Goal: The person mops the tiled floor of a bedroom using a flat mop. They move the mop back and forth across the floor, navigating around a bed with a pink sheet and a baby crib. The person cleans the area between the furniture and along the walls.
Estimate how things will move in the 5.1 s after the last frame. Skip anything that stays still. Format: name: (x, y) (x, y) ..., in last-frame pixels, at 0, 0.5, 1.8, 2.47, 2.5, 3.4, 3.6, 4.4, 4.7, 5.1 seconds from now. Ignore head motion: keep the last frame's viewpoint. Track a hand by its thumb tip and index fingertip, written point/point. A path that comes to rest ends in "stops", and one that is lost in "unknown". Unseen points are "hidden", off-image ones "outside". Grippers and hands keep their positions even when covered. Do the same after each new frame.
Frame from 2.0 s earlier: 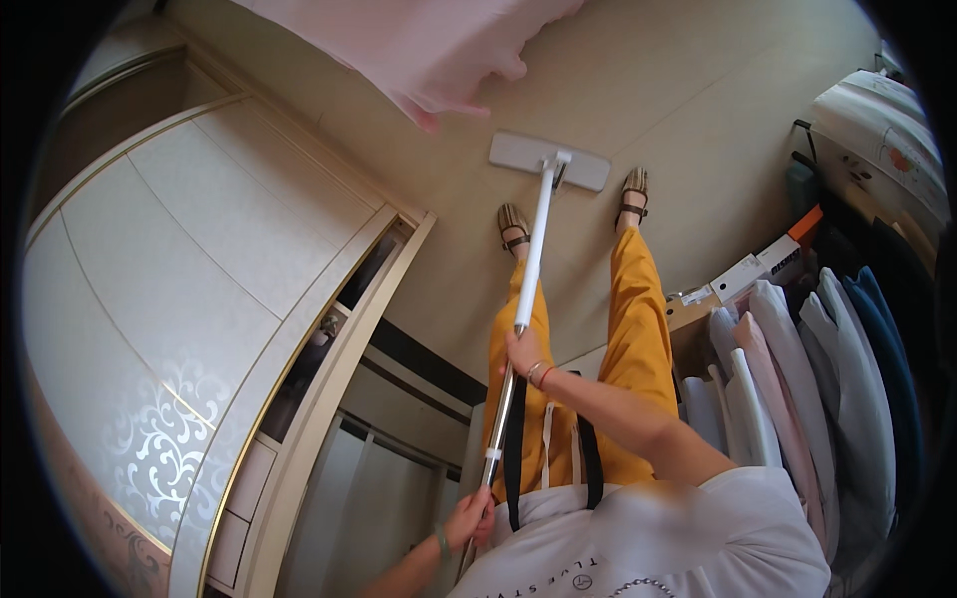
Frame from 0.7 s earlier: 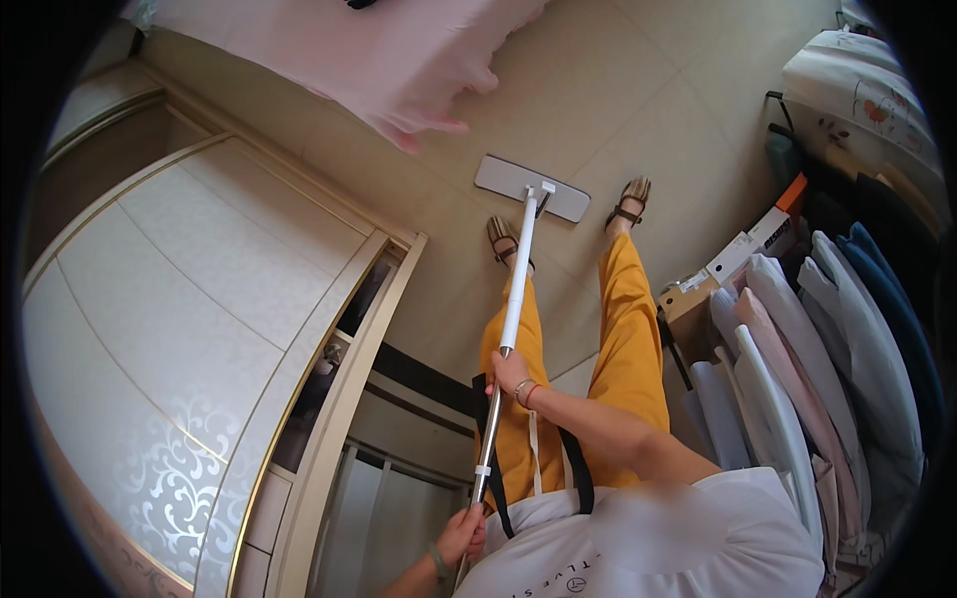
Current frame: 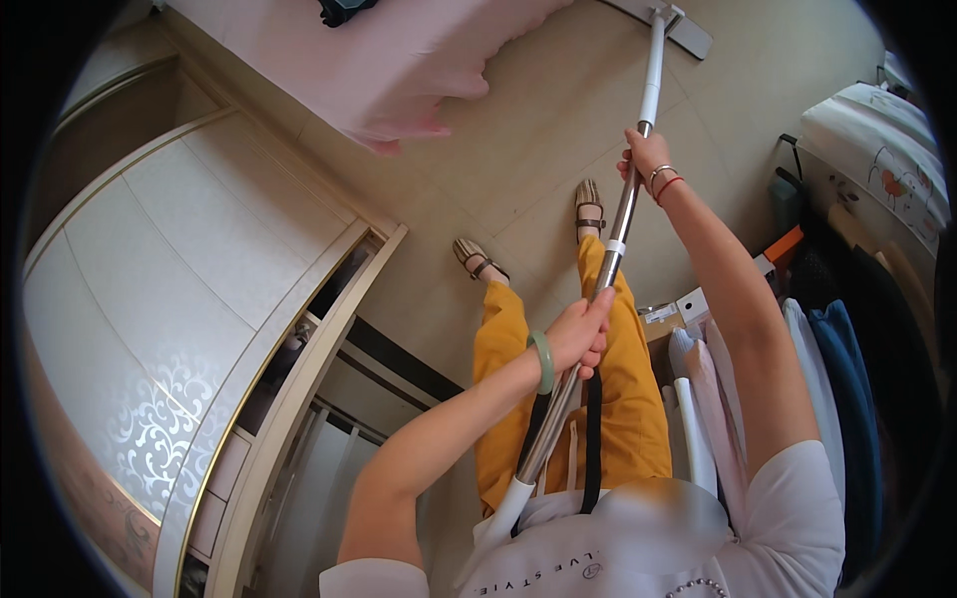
flat mop with white and steel handle: (649, 105) (547, 218) (505, 216) (464, 373) (463, 375) (611, 284) (553, 320) (537, 335) (662, 304) (628, 333)
left hand: (607, 291)/(600, 326) (492, 418)/(500, 439) (489, 394)/(494, 420) (434, 504)/(438, 519) (433, 506)/(438, 521) (531, 411)/(522, 426) (474, 444)/(468, 458) (449, 453)/(440, 470) (577, 401)/(557, 418) (536, 426)/(520, 440)
right hand: (629, 132)/(631, 145) (534, 246)/(536, 253) (514, 237)/(518, 240) (455, 394)/(459, 401) (453, 397)/(458, 404) (589, 280)/(584, 284) (528, 322)/(525, 328) (507, 343)/(502, 353) (636, 292)/(630, 295) (601, 320)/(595, 323)

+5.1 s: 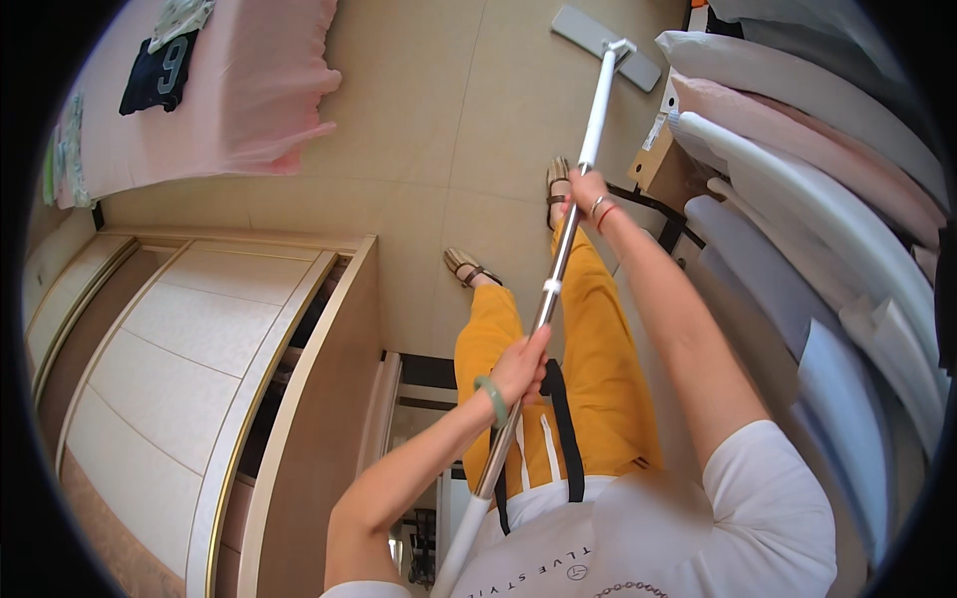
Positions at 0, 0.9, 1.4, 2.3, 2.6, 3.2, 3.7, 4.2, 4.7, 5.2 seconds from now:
flat mop with white and steel handle: (591, 145) (531, 181) (558, 90) (449, 284) (457, 178) (466, 358) (469, 294) (463, 323) (465, 407) (501, 285)
left hand: (547, 326)/(540, 360) (495, 381)/(494, 413) (530, 281)/(538, 317) (440, 452)/(447, 473) (456, 350)/(466, 375) (475, 504)/(483, 521) (473, 444)/(480, 463) (463, 455)/(470, 470) (459, 521)/(464, 534) (495, 422)/(498, 441)
right hand: (573, 170)/(571, 180) (517, 210)/(513, 228) (550, 115)/(545, 125) (450, 305)/(452, 315) (469, 185)/(470, 191) (463, 380)/(466, 386) (467, 308)/(469, 316) (462, 326)/(462, 333) (458, 422)/(458, 430) (494, 285)/(491, 294)

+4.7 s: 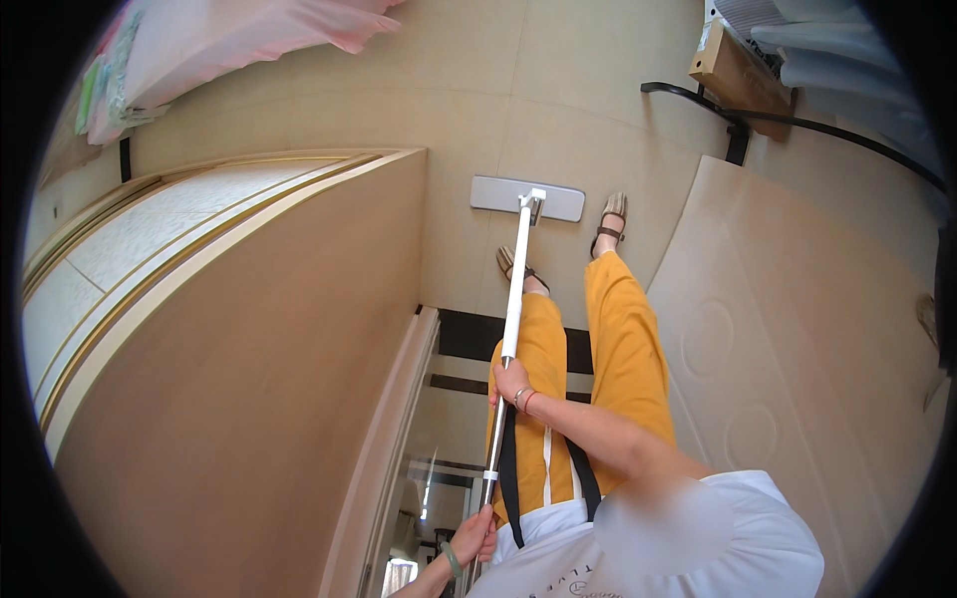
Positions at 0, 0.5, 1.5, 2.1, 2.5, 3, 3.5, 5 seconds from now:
flat mop with white and steel handle: (511, 332) (569, 124) (544, 261) (558, 124) (549, 295) (590, 260) (611, 241) (519, 244)
left hand: (488, 507)/(492, 529) (563, 313)/(566, 351) (531, 340)/(535, 376) (555, 199)/(561, 235) (538, 377)/(540, 404) (579, 336)/(573, 368) (590, 328)/(599, 353) (519, 340)/(527, 359)
right hand: (499, 362)/(498, 374) (556, 154)/(553, 165) (524, 290)/(524, 302) (546, 152)/(541, 159) (535, 316)/(533, 330) (575, 271)/(569, 295) (588, 257)/(585, 269) (515, 244)/(517, 262)

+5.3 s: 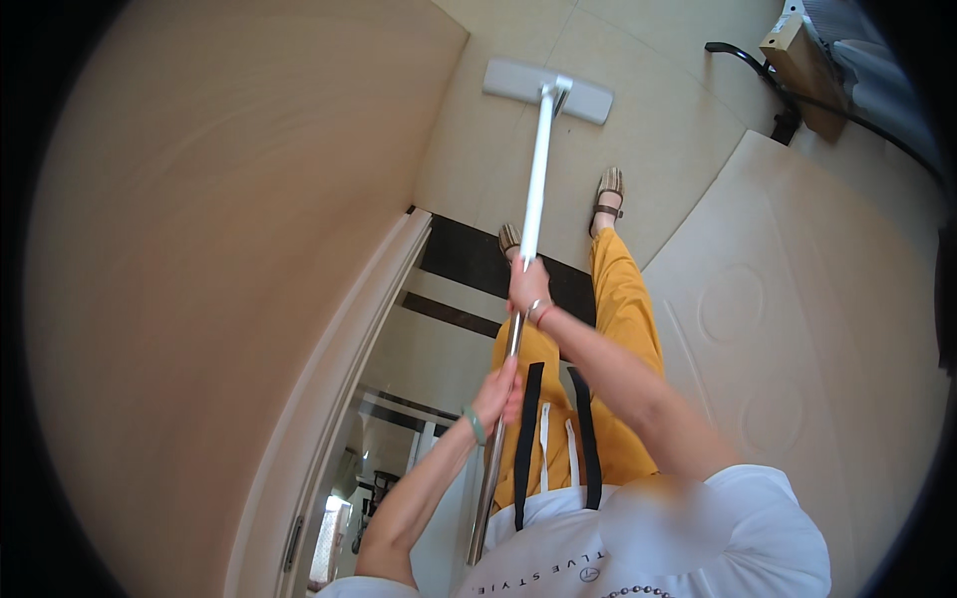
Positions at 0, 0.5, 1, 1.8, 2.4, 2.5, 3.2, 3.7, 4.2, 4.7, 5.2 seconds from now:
flat mop with white and steel handle: (531, 236) (519, 255) (577, 96) (518, 319) (598, 175) (592, 176) (527, 296) (507, 339) (506, 219) (499, 347) (502, 305)
left hand: (512, 358)/(516, 385) (501, 371)/(502, 401) (560, 203)/(564, 240) (497, 426)/(497, 450) (565, 273)/(572, 300) (560, 282)/(569, 303) (509, 402)/(513, 419) (494, 438)/(498, 454) (487, 350)/(502, 372) (491, 463)/(500, 480) (494, 415)/(503, 434)
right hand: (516, 252)/(517, 268) (505, 271)/(507, 289) (562, 111)/(557, 131) (500, 333)/(500, 349) (583, 176)/(576, 191) (578, 179)/(569, 194) (519, 307)/(517, 322) (500, 356)/(499, 369) (512, 209)/(512, 223) (495, 357)/(497, 371) (501, 302)/(501, 320)

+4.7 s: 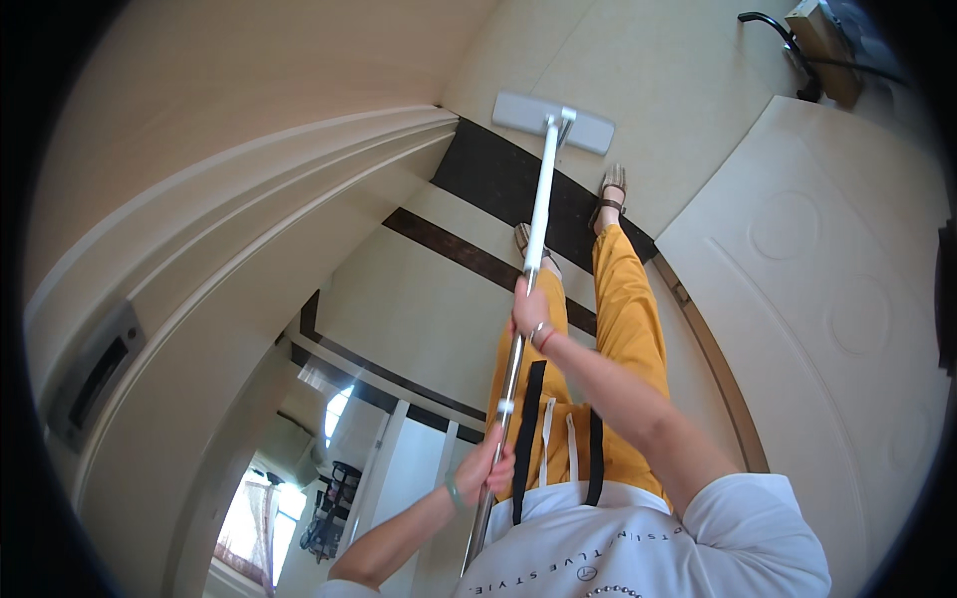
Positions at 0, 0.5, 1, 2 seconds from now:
flat mop with white and steel handle: (534, 251) (553, 185) (554, 193) (473, 391)
left hand: (496, 426)/(507, 455) (516, 344)/(526, 377) (530, 348)/(540, 375) (489, 501)/(501, 515)
right hand: (520, 277)/(517, 298) (542, 200)/(537, 226) (544, 205)/(542, 229) (479, 405)/(486, 416)

